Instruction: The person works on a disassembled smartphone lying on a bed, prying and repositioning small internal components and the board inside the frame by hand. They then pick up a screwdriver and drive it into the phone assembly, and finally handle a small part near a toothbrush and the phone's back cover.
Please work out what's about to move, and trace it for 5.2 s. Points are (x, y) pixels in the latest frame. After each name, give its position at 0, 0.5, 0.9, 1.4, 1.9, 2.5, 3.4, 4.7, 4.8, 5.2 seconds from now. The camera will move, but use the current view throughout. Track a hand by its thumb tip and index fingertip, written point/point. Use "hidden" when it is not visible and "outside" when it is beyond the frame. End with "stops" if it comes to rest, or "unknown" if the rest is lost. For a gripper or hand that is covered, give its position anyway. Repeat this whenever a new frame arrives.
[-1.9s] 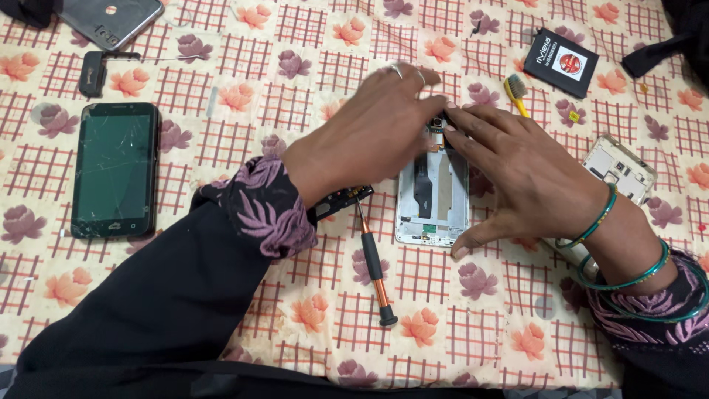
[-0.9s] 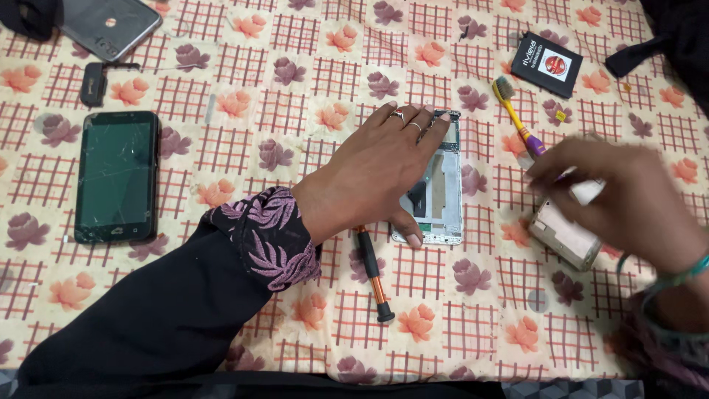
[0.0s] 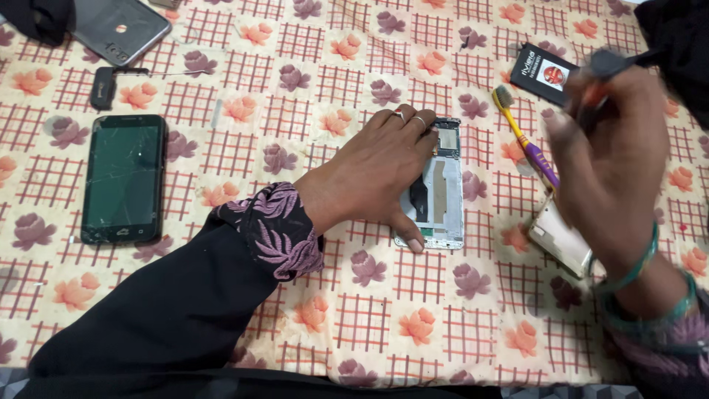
black and orange screwdriver: (590, 102) (501, 109) (499, 113) (493, 118) (488, 120) (620, 114) (600, 172) (597, 177) (592, 174) (578, 177)
gold and white phone back cover: (565, 231) (565, 231) (565, 231) (565, 231) (565, 231) (565, 231) (577, 223) (583, 188) stops
right hand: (545, 132)/(537, 123) (474, 113)/(467, 101) (472, 122)/(467, 101) (466, 121)/(467, 104) (472, 125)/(465, 104) (571, 125)/(565, 109) (562, 180)/(573, 156) (576, 186)/(571, 171) (569, 181)/(569, 164) (556, 181)/(568, 172)

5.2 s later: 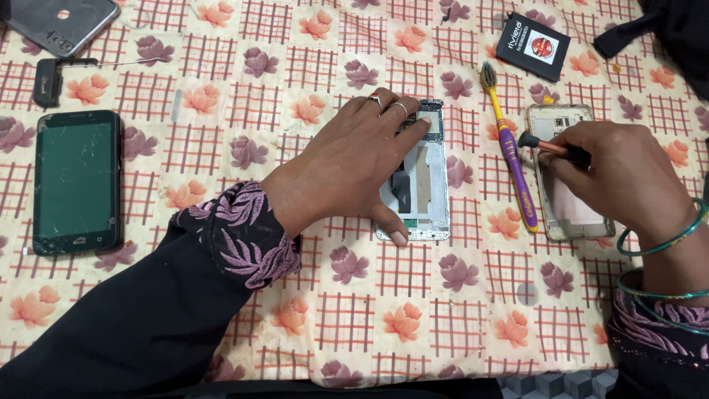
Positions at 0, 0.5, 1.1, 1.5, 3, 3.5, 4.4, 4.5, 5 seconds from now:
black and orange screwdriver: (571, 154) (577, 145) (479, 90) (483, 96) (465, 103) (533, 41) (492, 68) stops
left hand: (395, 243)/(421, 125) (396, 242)/(422, 125) (395, 244)/(421, 120) (399, 246)/(403, 112) (404, 247)/(405, 115) (404, 247)/(426, 112) (398, 251)/(421, 118) stops
right hand: (548, 160)/(560, 150) (556, 158)/(572, 145) (455, 93)/(459, 88) (463, 100)/(474, 96) (451, 116)/(449, 97) (523, 47)/(528, 26) (498, 72)/(529, 37) stops

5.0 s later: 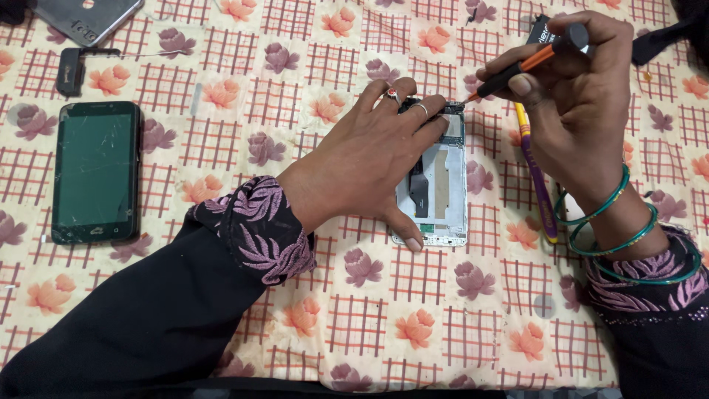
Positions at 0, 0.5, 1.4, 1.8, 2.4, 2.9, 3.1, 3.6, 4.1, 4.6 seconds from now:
black and orange screwdriver: (513, 72) (511, 73) (490, 70) (483, 69) (495, 62) (499, 66) (494, 66) (500, 69) (491, 71) (497, 70)
left hand: (410, 253)/(438, 119) (410, 254)/(438, 121) (412, 247)/(437, 121) (420, 184)/(418, 93) (399, 99)/(405, 93) (401, 100)/(406, 96) (402, 96)/(403, 94) (400, 100)/(399, 100) (421, 175)/(420, 102) (419, 177)/(418, 104)
right hand: (518, 76)/(553, 44) (519, 77)/(550, 48) (490, 71)/(520, 24) (480, 67)/(504, 25) (508, 52)/(534, 8) (495, 65)/(533, 6) (496, 71)/(527, 12) (495, 70)/(536, 21) (494, 75)/(518, 35) (500, 75)/(537, 28)

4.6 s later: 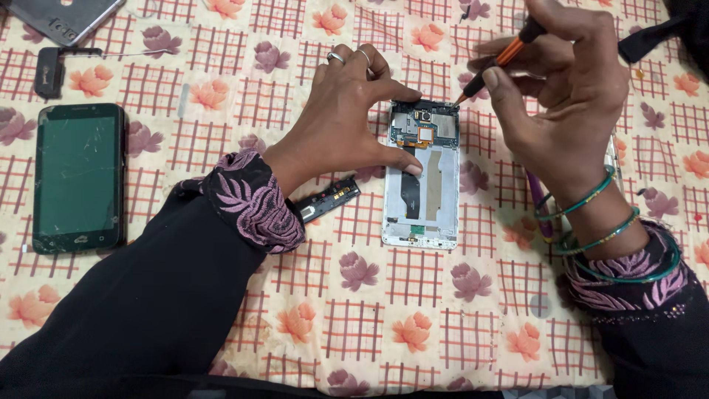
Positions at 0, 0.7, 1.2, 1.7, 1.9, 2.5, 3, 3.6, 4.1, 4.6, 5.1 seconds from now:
black and orange screwdriver: (491, 69) (508, 107) (498, 122) (483, 134) (481, 134) (479, 133) (477, 132) (467, 129) (441, 133) (615, 131) (587, 143)
left hand: (413, 177)/(412, 102) (386, 105)/(388, 96) (375, 104)/(398, 95) (367, 101)/(397, 96) (365, 100)/(397, 99) (361, 105)/(391, 100) (381, 111)/(388, 105) (373, 104)/(393, 100) (368, 99)/(395, 98) (361, 100)/(391, 99) (358, 100)/(390, 99)
right hand: (494, 73)/(531, 26) (461, 146)/(467, 82) (449, 176)/(449, 94) (449, 177)/(435, 106) (450, 174)/(437, 105) (449, 168)/(434, 105) (455, 149)/(436, 105) (435, 156)/(431, 83) (426, 142)/(422, 91) (585, 155)/(596, 135) (569, 170)/(573, 158)

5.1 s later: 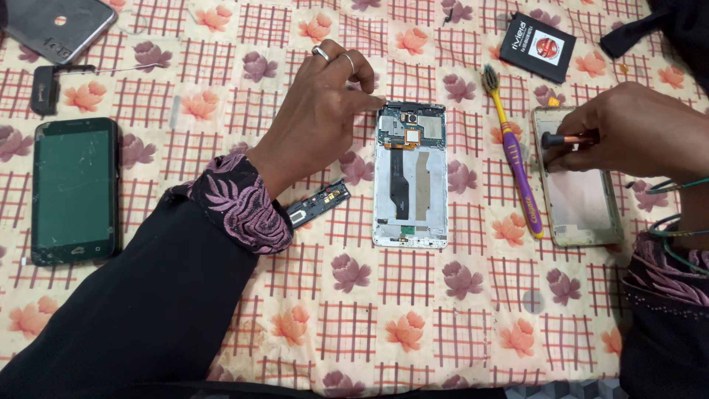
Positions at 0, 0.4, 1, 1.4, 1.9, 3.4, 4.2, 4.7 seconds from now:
black and orange screwdriver: (580, 139) (579, 136) (432, 91) (441, 80) (425, 73) (451, 37) (427, 58) (421, 64)
left hand: (350, 105)/(381, 102) (355, 108)/(384, 101) (356, 108)/(387, 104) (426, 171)/(416, 155) (488, 209)/(429, 162) (493, 209)/(435, 131) (492, 215)/(436, 153) (494, 215)/(444, 155)
right hand: (564, 166)/(568, 154) (563, 168)/(572, 154) (424, 101)/(418, 86) (433, 90)/(425, 70) (407, 97)/(410, 84) (445, 46)/(433, 33) (441, 54)/(454, 18) (427, 57)/(439, 23)

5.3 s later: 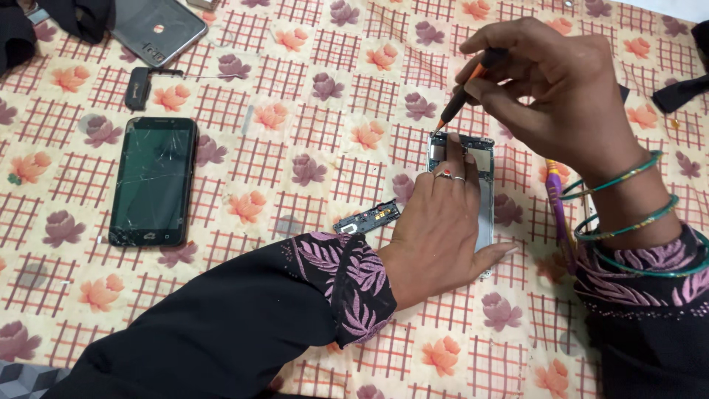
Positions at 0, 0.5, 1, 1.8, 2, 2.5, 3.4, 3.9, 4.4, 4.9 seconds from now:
black and orange screwdriver: (463, 94) (467, 96) (466, 96) (459, 97) (469, 96) (466, 98) (455, 103) (455, 102) (448, 105) (450, 94)
left hand: (511, 254)/(460, 187) (512, 251)/(462, 173) (516, 252)/(462, 183) (516, 251)/(463, 179) (516, 250)/(464, 167) (516, 250)/(461, 175) (514, 249)/(465, 161) (513, 251)/(466, 163) (512, 248)/(467, 157) (507, 250)/(468, 167)
right hand: (467, 85)/(468, 46) (478, 85)/(476, 44) (476, 87)/(475, 49) (470, 90)/(474, 57) (481, 88)/(483, 51) (476, 88)/(479, 50) (455, 96)/(455, 63) (456, 99)/(445, 47) (443, 87)/(439, 41) (446, 85)/(440, 37)

